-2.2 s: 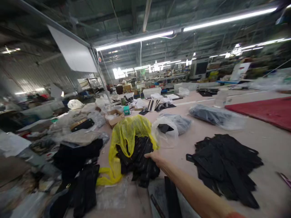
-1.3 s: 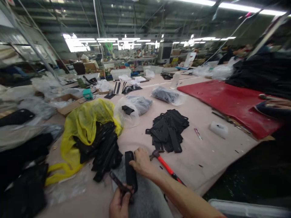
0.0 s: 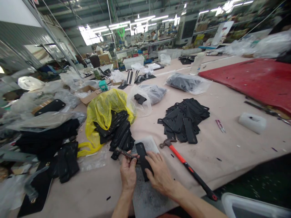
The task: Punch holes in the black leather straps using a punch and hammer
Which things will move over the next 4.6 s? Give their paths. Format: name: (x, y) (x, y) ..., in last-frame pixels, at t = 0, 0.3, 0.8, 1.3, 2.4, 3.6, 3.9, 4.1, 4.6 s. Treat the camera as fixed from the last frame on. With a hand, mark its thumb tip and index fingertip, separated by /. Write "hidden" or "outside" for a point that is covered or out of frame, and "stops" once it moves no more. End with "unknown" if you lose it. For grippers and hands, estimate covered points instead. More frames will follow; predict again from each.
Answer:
red and black claw hammer: (186, 165) (186, 165) (186, 165) (186, 165) (186, 165) (184, 166) (182, 167) (188, 133) (171, 152)
metal hole punch: (126, 154) (119, 161) (130, 152) (134, 152) (140, 151) stops
black leather strap: (144, 161) (145, 163) (148, 173) (149, 174) stops
left hand: (134, 158)/(130, 153) (128, 161)/(124, 158) (138, 155)/(135, 151) (141, 153)/(141, 150) (144, 153)/(145, 150) (143, 154)/(145, 152) (143, 155)/(144, 154) stops
right hand: (148, 170)/(144, 158) (139, 163)/(137, 146) (147, 176)/(144, 156) (147, 177)/(146, 159) (147, 177)/(147, 158) (184, 165)/(184, 164) (178, 164)/(180, 170) (181, 144)/(181, 148) (171, 152)/(176, 158)

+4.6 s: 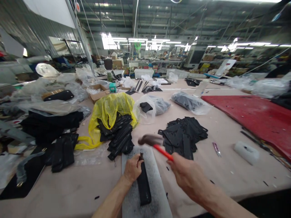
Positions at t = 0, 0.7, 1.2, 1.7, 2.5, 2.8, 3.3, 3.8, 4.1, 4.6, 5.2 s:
red and black claw hammer: (174, 160) (184, 168) (183, 175) (183, 175) (183, 175) (183, 175) (183, 175) (180, 174) (180, 181) (180, 163) (179, 169)
metal hole punch: (140, 157) (141, 158) (134, 150) (132, 154) (135, 159) (135, 159) (136, 161) (142, 163) (143, 163) (143, 163) (143, 166)
black leather strap: (144, 182) (144, 182) (144, 180) (141, 160) (140, 155) stops
left hand: (140, 161)/(143, 160) (141, 160)/(143, 159) (139, 155)/(140, 154) (138, 159)/(139, 156) (140, 163)/(142, 161) (141, 163)/(142, 161) (141, 165)/(143, 162) (142, 166)/(145, 164) stops
right hand: (175, 159)/(178, 166) (181, 165)/(183, 173) (145, 204)/(143, 174) (141, 179)/(142, 156) (145, 170)/(144, 156) (146, 170)/(144, 155) (146, 170)/(145, 156) (177, 172)/(177, 169) (174, 168)/(174, 174) (174, 164)/(179, 172) (173, 165)/(178, 172)

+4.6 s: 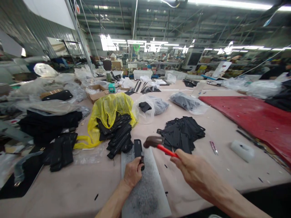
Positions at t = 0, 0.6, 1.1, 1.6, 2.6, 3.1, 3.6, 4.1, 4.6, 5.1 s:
red and black claw hammer: (177, 157) (177, 164) (175, 172) (183, 182) (183, 182) (183, 182) (183, 182) (183, 182) (183, 182) (184, 189)
metal hole punch: (142, 159) (142, 162) (139, 157) (123, 153) (134, 156) (133, 156) (135, 159) (136, 159) (139, 159) (140, 160)
left hand: (140, 163)/(144, 160) (140, 162)/(143, 160) (140, 161)/(143, 160) (131, 156)/(132, 155) (135, 161)/(138, 158) (134, 160)/(137, 157) (139, 161)/(141, 159) (140, 161)/(142, 159) (141, 162)/(144, 159) (141, 163)/(144, 160)
right hand: (171, 158)/(177, 164) (171, 158)/(175, 165) (168, 167)/(166, 160) (145, 168)/(142, 155) (144, 165)/(143, 166) (147, 167)/(144, 161) (145, 167)/(143, 159) (145, 166)/(144, 158) (158, 163)/(157, 155) (174, 172)/(176, 173)

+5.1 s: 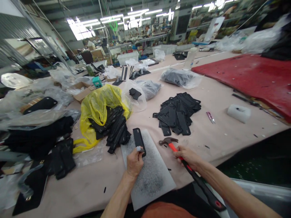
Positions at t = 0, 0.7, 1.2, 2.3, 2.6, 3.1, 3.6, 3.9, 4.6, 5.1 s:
red and black claw hammer: (186, 165) (173, 153) (177, 145) (178, 150) stops
metal hole punch: (140, 150) (141, 152) (141, 151) (126, 153) (120, 153) (114, 154) (105, 164) (93, 175) (71, 193) (44, 209)
black leather strap: (139, 141) (139, 141) (139, 141) (140, 144) (143, 139) (180, 120) stops
left hand: (141, 152)/(143, 149) (140, 153)/(143, 153) (140, 153)/(143, 150) (132, 154)/(134, 151) (127, 153)/(129, 152) (117, 152)/(121, 152) (109, 159)/(110, 160) (98, 170)/(100, 170) (79, 187)/(86, 182) (66, 189)/(69, 189)
right hand: (174, 153)/(176, 153) (159, 152)/(158, 154) (166, 140)/(167, 146) (138, 140)/(142, 129) (141, 126)/(140, 123) (144, 131)/(141, 127) (117, 158)/(114, 162) (107, 169)/(107, 173) (98, 182)/(91, 183) (106, 194)/(105, 192)

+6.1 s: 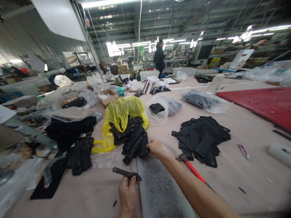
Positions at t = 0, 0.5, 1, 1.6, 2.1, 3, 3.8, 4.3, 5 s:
red and black claw hammer: (201, 179) (201, 179) (201, 179) (201, 179) (201, 179) (245, 134) (227, 148) (200, 174) (199, 175)
metal hole punch: (127, 174) (139, 161) (150, 157) (150, 156) (154, 157) (157, 156) (157, 157) (156, 157) (147, 151)
black leather strap: (144, 145) (160, 178) (161, 183) (160, 183) (160, 185) (160, 185) (160, 185) (160, 185) (159, 183)
left hand: (134, 175)/(134, 176) (148, 163)/(147, 162) (156, 159)/(157, 157) (155, 159)/(157, 158) (156, 160)/(159, 158) (155, 161)/(158, 161) (155, 161)/(158, 161) (156, 161)/(158, 160) (153, 155)/(154, 154)
right hand: (146, 145)/(148, 147) (167, 183)/(162, 173) (167, 187)/(162, 176) (169, 188)/(163, 177) (187, 175)/(184, 168) (226, 143)/(216, 147) (207, 149)/(200, 157) (195, 162)/(194, 169) (165, 202)/(160, 174)

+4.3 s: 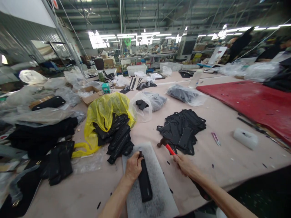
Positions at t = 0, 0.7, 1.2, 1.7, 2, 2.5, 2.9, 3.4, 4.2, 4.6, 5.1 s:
red and black claw hammer: (180, 163) (179, 164) (179, 164) (179, 164) (179, 164) (179, 164) (179, 164) (181, 167) (176, 164) (180, 162) (188, 157)
metal hole punch: (140, 154) (131, 150) (133, 156) (135, 155) (135, 156) (140, 156) (140, 156) (141, 156) (142, 157) (143, 159) (142, 156)
black leather strap: (144, 180) (144, 178) (140, 150) stops
left hand: (140, 158)/(142, 156) (137, 152)/(138, 152) (139, 159)/(140, 157) (140, 158)/(142, 156) (140, 158)/(142, 156) (142, 159)/(144, 156) (142, 159)/(144, 157) stops
right hand: (175, 154)/(174, 160) (147, 196)/(143, 170) (147, 167)/(143, 151) (148, 165)/(143, 151) unknown

